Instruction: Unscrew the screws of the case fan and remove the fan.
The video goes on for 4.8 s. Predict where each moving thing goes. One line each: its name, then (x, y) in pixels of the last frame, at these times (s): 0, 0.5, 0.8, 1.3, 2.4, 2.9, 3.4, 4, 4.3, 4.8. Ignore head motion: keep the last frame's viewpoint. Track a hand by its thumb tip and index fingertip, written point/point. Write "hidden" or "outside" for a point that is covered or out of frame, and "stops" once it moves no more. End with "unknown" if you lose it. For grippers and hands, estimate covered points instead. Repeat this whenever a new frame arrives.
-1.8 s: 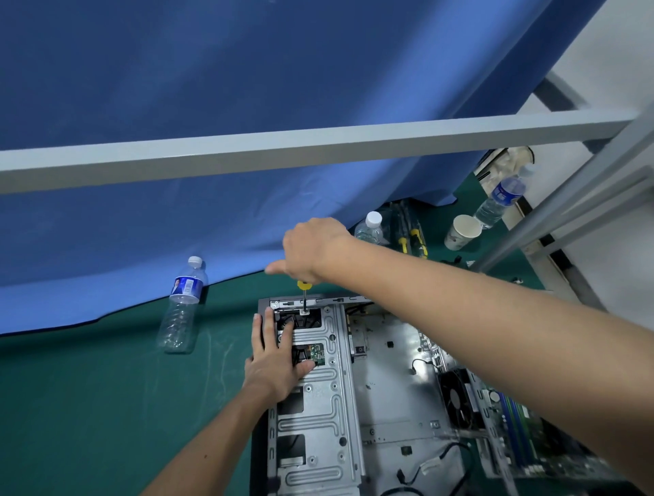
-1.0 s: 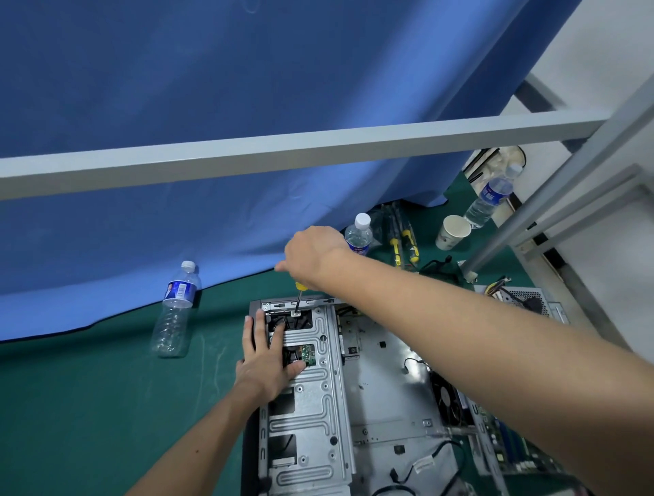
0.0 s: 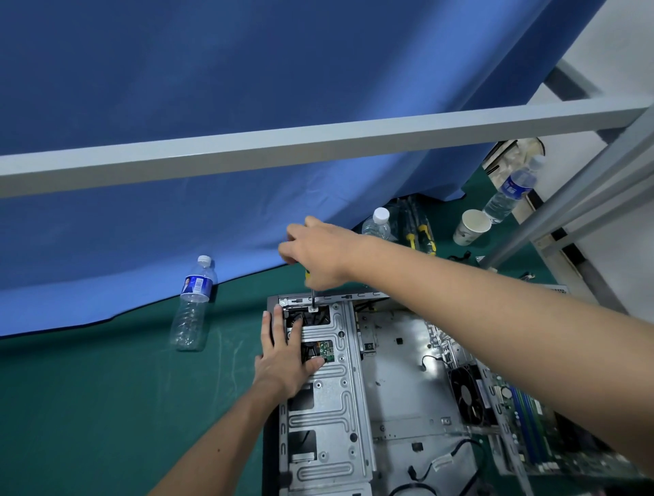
yellow and green screwdriver: (309, 276) (319, 280) (315, 283) (310, 281) (318, 278) (335, 275) (337, 289) (337, 287) (334, 289) (330, 289)
right hand: (301, 264)/(298, 254) (309, 255)/(312, 251) (299, 262)/(304, 252) (308, 265)/(296, 260) (318, 263)/(302, 249) (337, 258)/(334, 243) (338, 275)/(341, 273) (337, 272)/(341, 271) (334, 274)/(338, 273) (328, 279)/(331, 275)

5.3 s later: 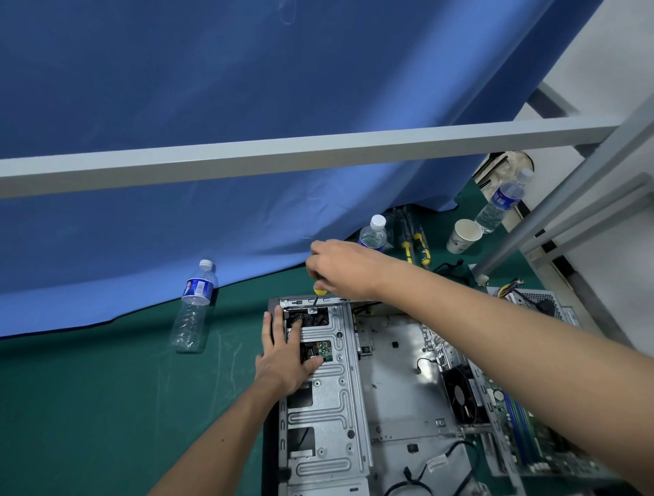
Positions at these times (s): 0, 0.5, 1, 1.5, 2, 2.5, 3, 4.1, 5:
yellow and green screwdriver: (320, 289) (331, 280) (366, 288) (374, 291) (381, 292) (389, 306) (369, 320) (482, 406) (511, 365)
left hand: (321, 357)/(296, 319) (323, 357)/(299, 319) (309, 306)/(307, 308) (311, 310)/(312, 316) (310, 312)/(311, 314) (332, 317)/(334, 322) (359, 345)/(365, 340) (369, 411)/(343, 369) (382, 413)/(347, 369)
right hand: (312, 278)/(318, 273) (330, 268)/(334, 265) (366, 276)/(369, 275) (377, 279)/(379, 278) (395, 279)/(394, 282) (374, 335)/(369, 323) (357, 337)/(360, 342) (485, 422)/(480, 422) (502, 376)/(501, 381)

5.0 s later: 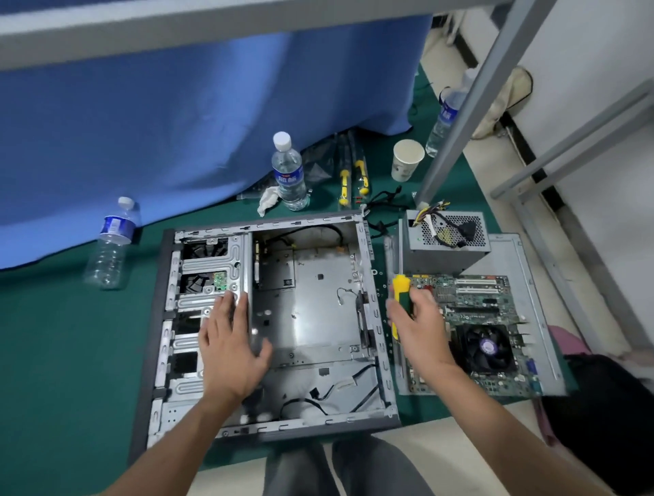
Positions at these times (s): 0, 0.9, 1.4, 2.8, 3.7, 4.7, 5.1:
yellow and green screwdriver: (401, 286) (191, 242) (200, 245) (252, 238) (383, 271) (408, 310) (403, 320)
hard drive with green circuit board: (211, 277) (222, 279) (270, 266) (325, 280) (444, 269) (446, 292) (467, 292)
left hand: (267, 336)/(241, 297) (190, 257)/(187, 255) (191, 262)/(185, 248) (277, 276)/(269, 272) (411, 298)/(408, 301) (439, 329)/(431, 338) (442, 350)/(426, 348)
right hand: (389, 298)/(388, 303) (256, 242)/(262, 241) (279, 240)/(288, 235) (355, 260)/(363, 248) (440, 313)/(450, 234) (458, 302)/(449, 261) (439, 305)/(434, 300)

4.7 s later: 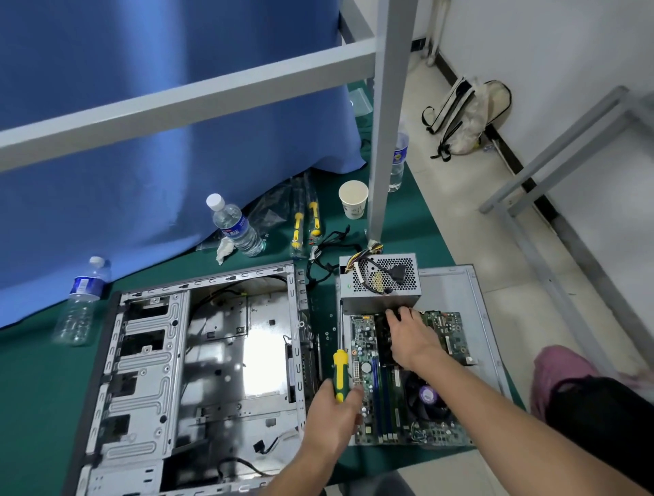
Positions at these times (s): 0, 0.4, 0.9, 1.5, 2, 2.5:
yellow and green screwdriver: (340, 360) (339, 370) (367, 363) (363, 373) (351, 386) (351, 386)
hard drive with green circuit board: (393, 333) (415, 332) stops
open computer case: (202, 376) (202, 376) (202, 376) (202, 376) (201, 383) (195, 392)
left hand: (358, 383)/(353, 393) (364, 405)/(354, 402) (312, 390)/(298, 337) (308, 390)/(300, 344) (108, 446)/(84, 414) (82, 459)/(69, 426)
right hand: (400, 345)/(392, 302) (365, 355)/(366, 348) (373, 377)/(375, 368) (316, 388)/(325, 361) (290, 450)/(294, 387) (292, 465)/(291, 400)

